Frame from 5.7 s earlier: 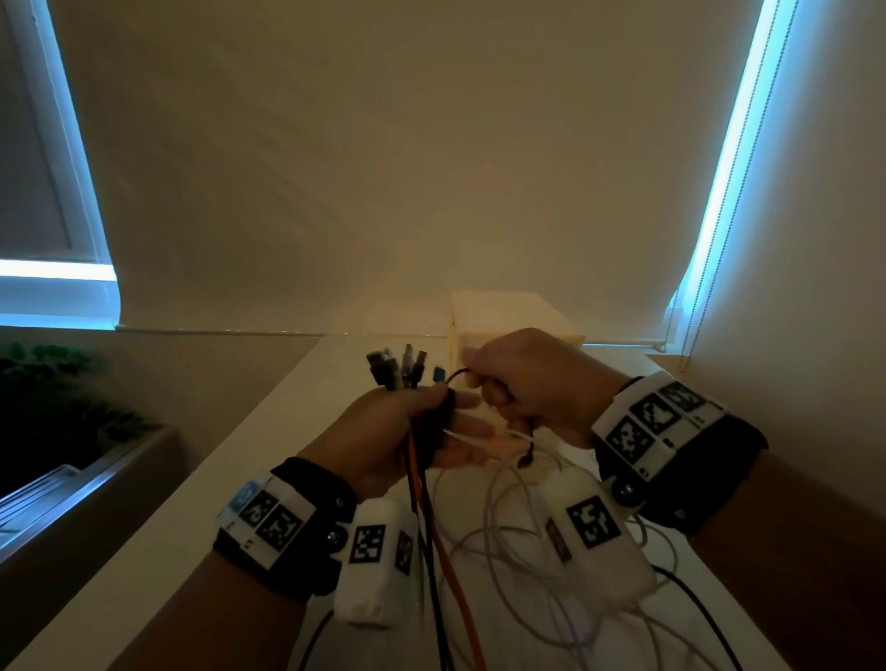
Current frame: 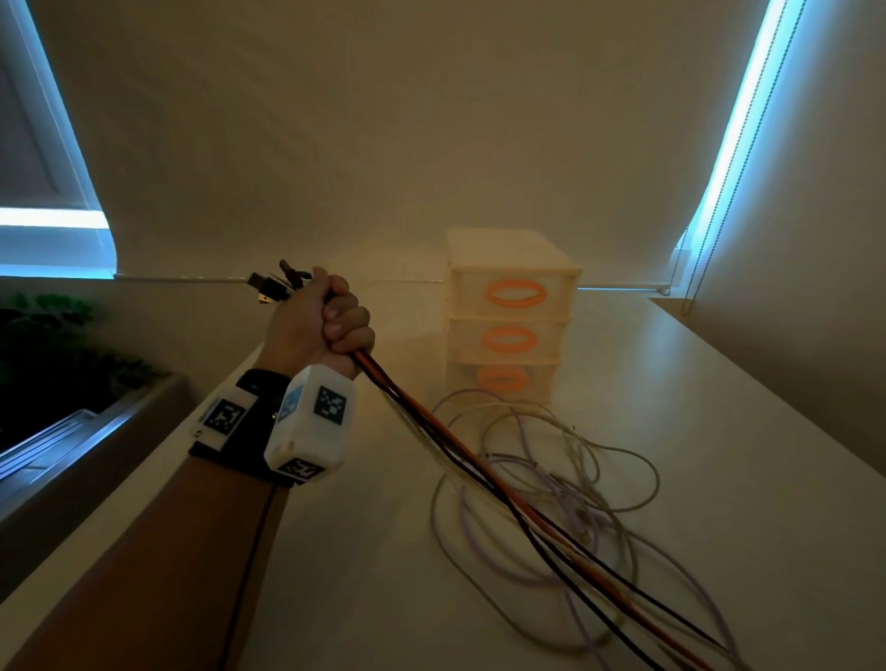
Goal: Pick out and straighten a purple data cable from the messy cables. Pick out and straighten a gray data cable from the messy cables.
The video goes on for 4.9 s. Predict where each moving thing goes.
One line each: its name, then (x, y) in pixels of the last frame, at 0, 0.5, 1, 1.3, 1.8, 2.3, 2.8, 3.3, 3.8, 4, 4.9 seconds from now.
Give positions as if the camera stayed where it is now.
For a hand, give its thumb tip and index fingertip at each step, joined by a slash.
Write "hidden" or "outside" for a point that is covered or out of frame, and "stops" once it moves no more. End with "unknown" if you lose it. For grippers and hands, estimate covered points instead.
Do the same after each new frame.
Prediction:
bundle of black and orange cables: (381, 380) (389, 386) (381, 389) (379, 388) (389, 400) (404, 410) (423, 416) (453, 431) (459, 429) (438, 400) (412, 401)
purple data cable: (554, 512) (554, 512) (554, 512) (554, 512) (529, 485) (522, 457) (496, 425) (518, 412) (494, 393) (470, 374) (493, 335)
left hand: (321, 266)/(340, 288) (329, 265)/(346, 294) (350, 264)/(338, 300) (356, 288)/(383, 283) (379, 306)/(399, 290) (400, 316)/(423, 306) (432, 317)/(462, 321) (478, 335)/(505, 346) (474, 320)/(488, 342) (441, 301)/(460, 322) (428, 281)/(439, 313)

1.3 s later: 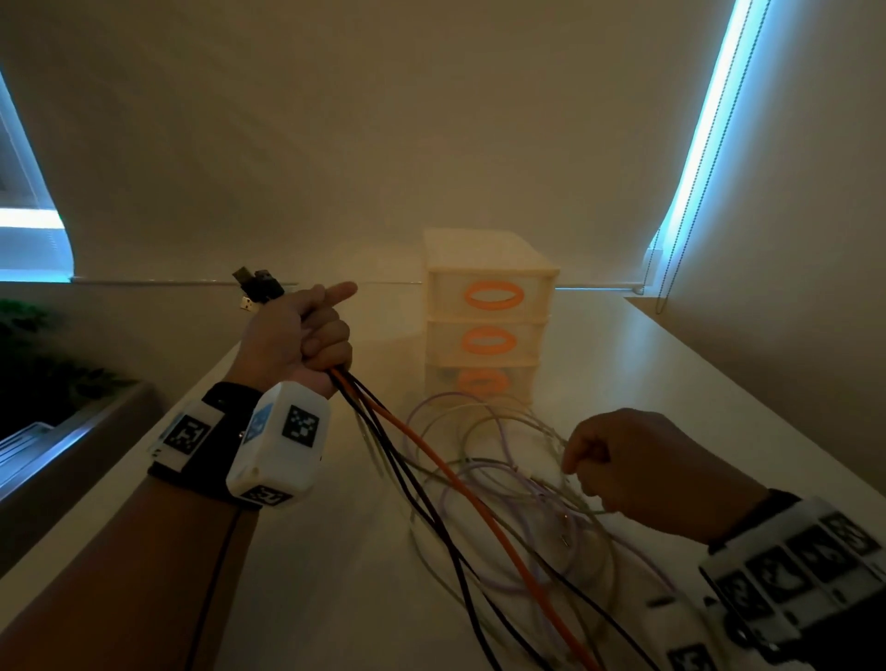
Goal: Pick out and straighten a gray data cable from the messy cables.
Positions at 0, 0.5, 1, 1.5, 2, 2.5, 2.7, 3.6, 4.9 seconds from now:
bundle of black and orange cables: (354, 394) (365, 407) (381, 417) (401, 423) (432, 437) (438, 436) (416, 406) (388, 409) (381, 418)
purple data cable: (505, 491) (509, 491) (502, 462) (474, 435) (493, 422) (469, 402) (446, 383) (472, 342) (415, 356)
left hand: (329, 291)/(357, 286) (353, 309)/(374, 293) (375, 320)/(399, 309) (408, 321)/(439, 324) (455, 338)/(484, 349) (452, 324)/(466, 345) (417, 304)/(437, 325) (403, 284)/(414, 318) (408, 293)/(418, 335)
right hand: (581, 454)/(567, 468) (553, 527)/(549, 504) (540, 445)/(552, 446) (484, 397)/(477, 379) (501, 357)/(478, 379) (469, 383)/(457, 407) (470, 395)/(462, 428) (508, 324)/(509, 352) (443, 305)/(463, 333)

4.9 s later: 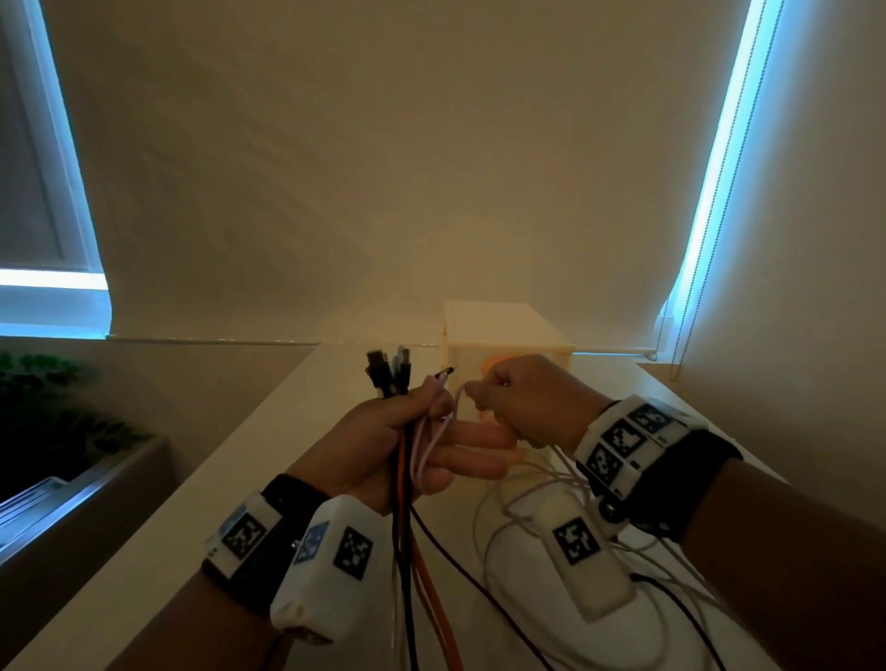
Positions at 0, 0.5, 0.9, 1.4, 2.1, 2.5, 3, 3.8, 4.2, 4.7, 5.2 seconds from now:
bundle of black and orange cables: (404, 498) (398, 470) (386, 476) (417, 488) (390, 479) (416, 498) (430, 502) (419, 476) (400, 467) (374, 453) (394, 459)
purple data cable: (436, 432) (417, 424) (424, 451) (449, 443) (432, 437) (451, 441) (480, 420) (438, 420) (440, 434) (418, 426) (426, 426)
left hand: (433, 373)/(443, 415) (372, 348)/(390, 378) (393, 346)/(405, 372) (435, 372)/(450, 405) (401, 343)/(405, 377) (458, 392)/(460, 439) (452, 385)/(476, 437) (390, 362)/(414, 389) (376, 365)/(391, 388) (337, 361)/(356, 378) (365, 350)/(386, 371)
right hand: (464, 381)/(483, 410) (459, 462)/(466, 502) (499, 471)/(520, 503) (459, 393)/(448, 409) (498, 464)/(519, 494) (495, 421)/(516, 419) (482, 455)/(493, 434) (488, 491)/(512, 497) (545, 429)/(588, 465) (559, 467)/(578, 478) (449, 496)/(436, 495)

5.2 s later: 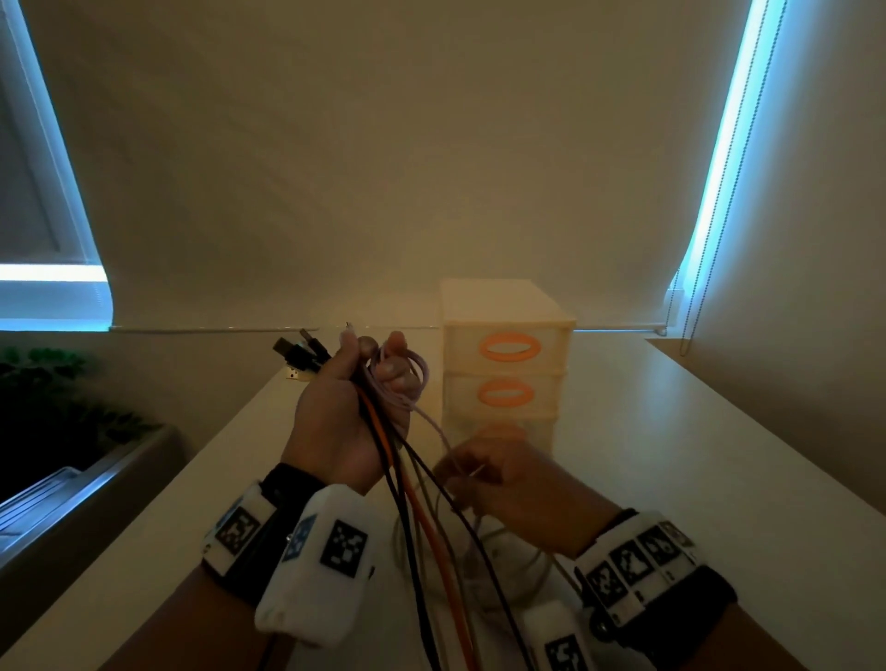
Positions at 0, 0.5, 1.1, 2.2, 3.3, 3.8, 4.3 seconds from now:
bundle of black and orange cables: (386, 443) (339, 425) (389, 458) (426, 503) (367, 452) (415, 475) hidden
purple data cable: (418, 408) (379, 387) (425, 422) (476, 427) (419, 418) (458, 429) hidden
left hand: (353, 331)/(374, 352) (334, 305)/(343, 321) (418, 332)/(438, 358) (474, 391)/(497, 427) (385, 324)/(394, 347) (459, 378)/(469, 427) unknown
right hand: (444, 479)/(430, 478) (496, 442)/(509, 470) (519, 385)/(522, 407) (508, 391)/(546, 400) (541, 429)/(523, 443) (557, 332)/(556, 347) unknown

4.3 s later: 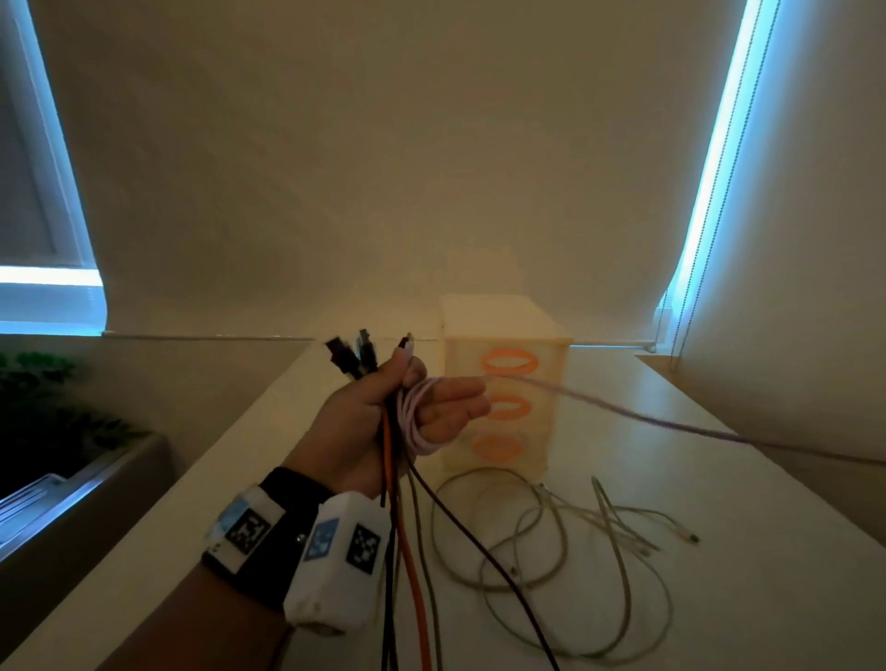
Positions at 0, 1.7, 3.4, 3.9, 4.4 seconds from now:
bundle of black and orange cables: hidden hidden (370, 447) (389, 455) (404, 465)
purple data cable: hidden hidden (454, 454) (463, 472) (420, 467)

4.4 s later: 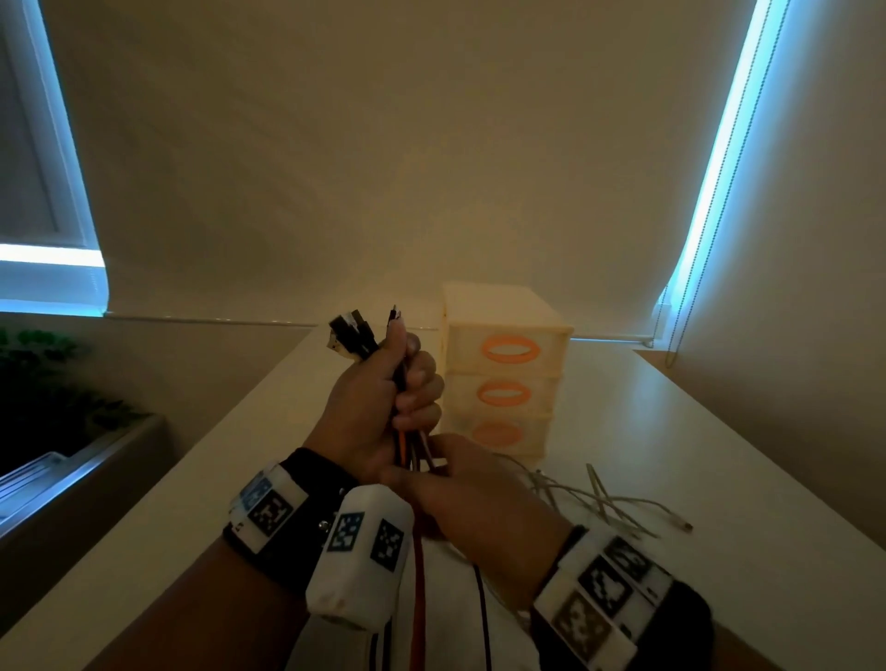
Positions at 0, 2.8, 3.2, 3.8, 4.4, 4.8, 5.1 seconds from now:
bundle of black and orange cables: (408, 443) hidden hidden (387, 468) (388, 474) (393, 475) (397, 478)
purple data cable: (424, 445) hidden hidden (499, 584) (500, 591) (496, 591) (493, 589)
gray data cable: (568, 491) (568, 491) (568, 491) (568, 491) (568, 491) (568, 491) (573, 514)

